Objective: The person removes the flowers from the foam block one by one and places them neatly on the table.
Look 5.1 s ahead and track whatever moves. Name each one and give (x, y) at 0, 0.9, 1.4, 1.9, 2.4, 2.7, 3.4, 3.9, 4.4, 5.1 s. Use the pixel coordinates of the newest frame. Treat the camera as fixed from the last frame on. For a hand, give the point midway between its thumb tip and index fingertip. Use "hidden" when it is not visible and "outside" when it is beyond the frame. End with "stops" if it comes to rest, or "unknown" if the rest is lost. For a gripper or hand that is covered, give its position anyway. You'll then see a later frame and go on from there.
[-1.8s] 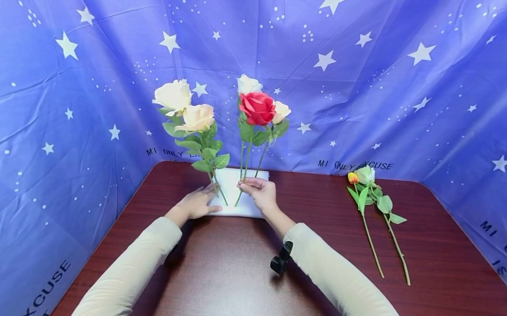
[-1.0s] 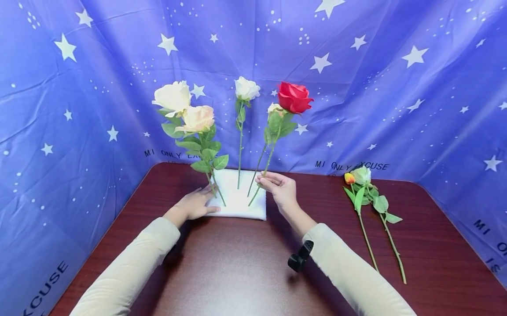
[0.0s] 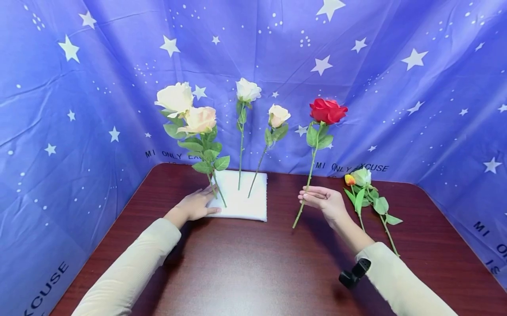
red rose: (318, 146) (334, 164) (341, 175) (341, 184) (348, 189) (345, 196) (346, 207) stops
right hand: (307, 193) (336, 210) (349, 221) (355, 225) (356, 230) (357, 237) (362, 241) (363, 239) unknown

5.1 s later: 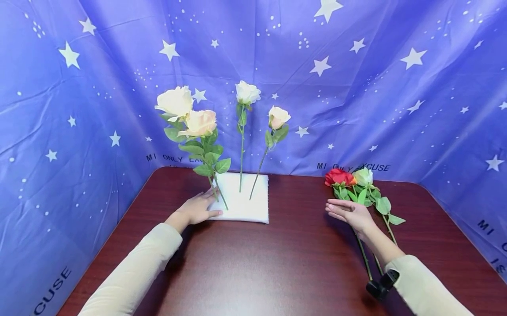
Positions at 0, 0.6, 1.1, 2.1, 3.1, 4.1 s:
small peach rose: (268, 147) (268, 147) (268, 147) (268, 148) (288, 145) (296, 150)
right hand: (331, 206) (297, 189) (275, 183) (258, 181) (271, 176) (285, 189)

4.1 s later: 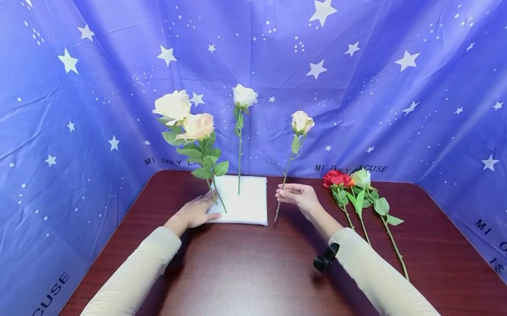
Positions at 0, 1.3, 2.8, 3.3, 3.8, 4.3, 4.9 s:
small peach rose: (293, 152) (300, 181) (329, 211) (330, 212) (327, 213) (333, 214) (331, 209)
right hand: (283, 191) (305, 217) (340, 241) (342, 242) (344, 242) (349, 242) (352, 236)

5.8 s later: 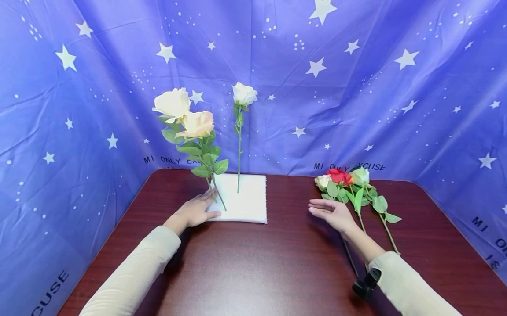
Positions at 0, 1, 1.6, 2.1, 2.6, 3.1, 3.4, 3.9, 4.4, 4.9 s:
large peach rose: (206, 156) (206, 156) (206, 156) (206, 156) (234, 155) (237, 158) (243, 157) (242, 156) (261, 146) (274, 154)
right hand: (314, 207) (255, 190) (227, 190) (219, 192) (228, 193) (228, 191) (231, 190) (232, 186) (247, 178) (264, 189)

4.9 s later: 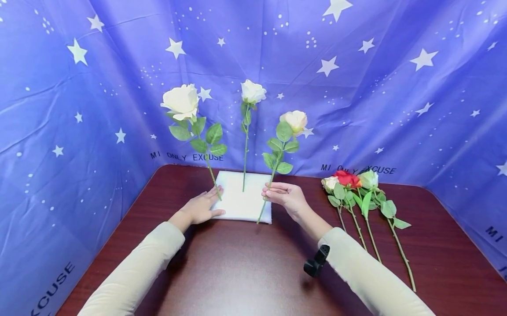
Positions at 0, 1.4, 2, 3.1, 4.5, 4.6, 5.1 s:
large peach rose: (281, 154) (309, 182) (320, 192) (323, 205) (328, 199) stops
right hand: (270, 190) (308, 219) (323, 225) (331, 230) (305, 198) (299, 196) (270, 180)

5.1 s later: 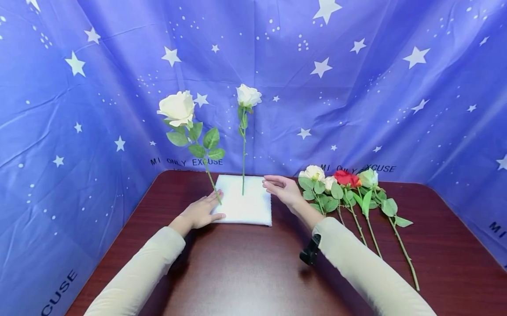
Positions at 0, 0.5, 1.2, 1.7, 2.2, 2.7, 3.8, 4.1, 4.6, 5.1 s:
white rose: (244, 131) (244, 131) (241, 134) (250, 137) (260, 137) (268, 137) (299, 126) (301, 132) (305, 141) (306, 154)
right hand: (268, 182) (251, 175) (244, 179) (246, 179) (250, 177) (254, 175) (278, 168) (286, 176) (294, 187) (299, 199)

